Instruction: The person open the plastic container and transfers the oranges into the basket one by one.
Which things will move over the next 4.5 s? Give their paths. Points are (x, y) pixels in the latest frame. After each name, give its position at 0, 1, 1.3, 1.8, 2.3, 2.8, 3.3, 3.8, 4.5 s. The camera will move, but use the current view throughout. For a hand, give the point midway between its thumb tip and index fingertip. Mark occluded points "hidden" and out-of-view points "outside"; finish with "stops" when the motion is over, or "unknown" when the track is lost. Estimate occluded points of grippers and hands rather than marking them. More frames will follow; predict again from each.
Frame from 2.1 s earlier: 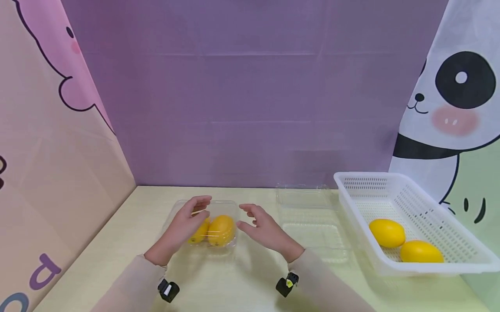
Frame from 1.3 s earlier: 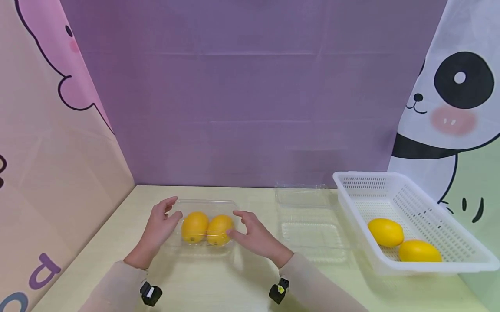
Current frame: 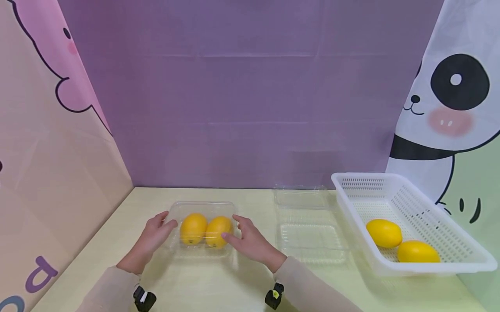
clear plastic clamshell container: (202, 228) (207, 229) (208, 229) (212, 229) stops
left hand: (167, 215) (173, 216) (175, 216) (178, 216) stops
right hand: (222, 223) (228, 224) (230, 223) (233, 224) (236, 223) (236, 228) (238, 234) (237, 236) (237, 240)

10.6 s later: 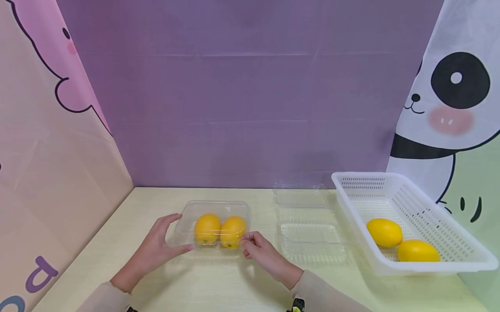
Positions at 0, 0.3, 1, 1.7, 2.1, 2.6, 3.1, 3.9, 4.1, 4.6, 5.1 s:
clear plastic clamshell container: (214, 228) (214, 228) (214, 227) (215, 226) (215, 225) (215, 225) (216, 223) (216, 220) stops
left hand: (183, 228) (183, 229) (183, 228) (180, 216) (180, 207) (179, 199) (176, 190) (176, 178) (175, 176) (177, 173) (179, 170)

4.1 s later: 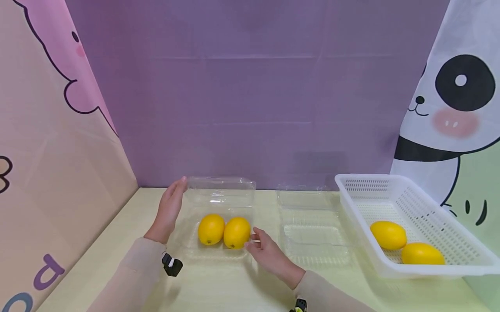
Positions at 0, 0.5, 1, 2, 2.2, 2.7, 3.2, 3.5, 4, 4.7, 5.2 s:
left hand: (180, 176) (181, 174) (183, 171) (188, 175) (188, 175) (193, 180) (194, 185) (193, 185) (191, 193) (187, 203) (184, 209)

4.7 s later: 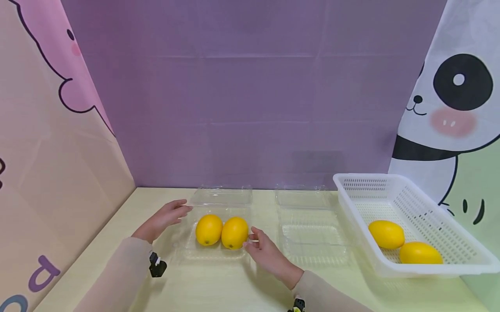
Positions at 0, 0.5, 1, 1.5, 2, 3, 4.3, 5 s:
left hand: (185, 203) (181, 209) (181, 215) stops
right hand: (241, 233) (241, 233) (241, 233) (241, 232) (241, 228) (235, 220) (222, 224) (221, 226)

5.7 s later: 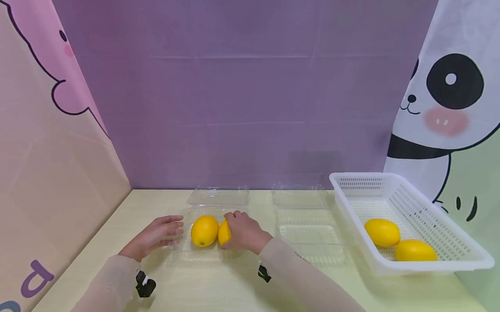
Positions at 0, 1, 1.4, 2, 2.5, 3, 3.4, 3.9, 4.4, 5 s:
yellow-orange fruit: (228, 232) (229, 224) (230, 222) (231, 217) (236, 214) (251, 212) (261, 208) (276, 199) (287, 195) (304, 189)
right hand: (217, 231) (218, 221) (221, 221) (222, 216) (226, 213) (240, 210) (250, 208) (264, 198) (275, 195) (293, 188)

